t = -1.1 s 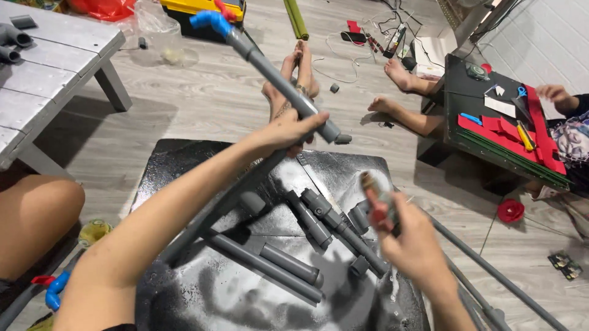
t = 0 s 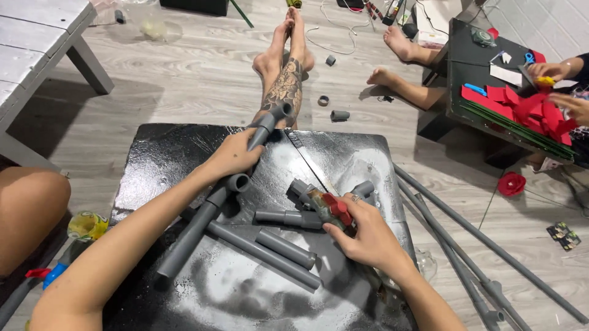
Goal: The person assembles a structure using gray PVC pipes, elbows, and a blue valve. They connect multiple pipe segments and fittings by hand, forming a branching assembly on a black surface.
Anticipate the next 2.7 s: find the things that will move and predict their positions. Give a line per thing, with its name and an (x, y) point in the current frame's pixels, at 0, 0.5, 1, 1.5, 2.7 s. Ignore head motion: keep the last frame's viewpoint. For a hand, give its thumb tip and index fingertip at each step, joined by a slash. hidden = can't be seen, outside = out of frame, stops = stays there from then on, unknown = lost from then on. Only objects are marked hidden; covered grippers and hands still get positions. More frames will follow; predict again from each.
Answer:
gray branching PVC pipe assembly with blue tap: (241, 161) (261, 160) (263, 180) (263, 186) (254, 185)
metal valve with red handle on a pipe: (337, 214) (377, 194) (368, 200) (348, 211) (321, 222)
left hand: (261, 150)/(258, 137) (239, 184)/(254, 145) (249, 206)/(249, 176) (251, 236)/(251, 185) (218, 274)/(234, 252)
right hand: (329, 226)/(329, 206) (359, 190)/(378, 170) (350, 201)/(360, 178) (337, 222)/(343, 196) (305, 268)/(283, 256)

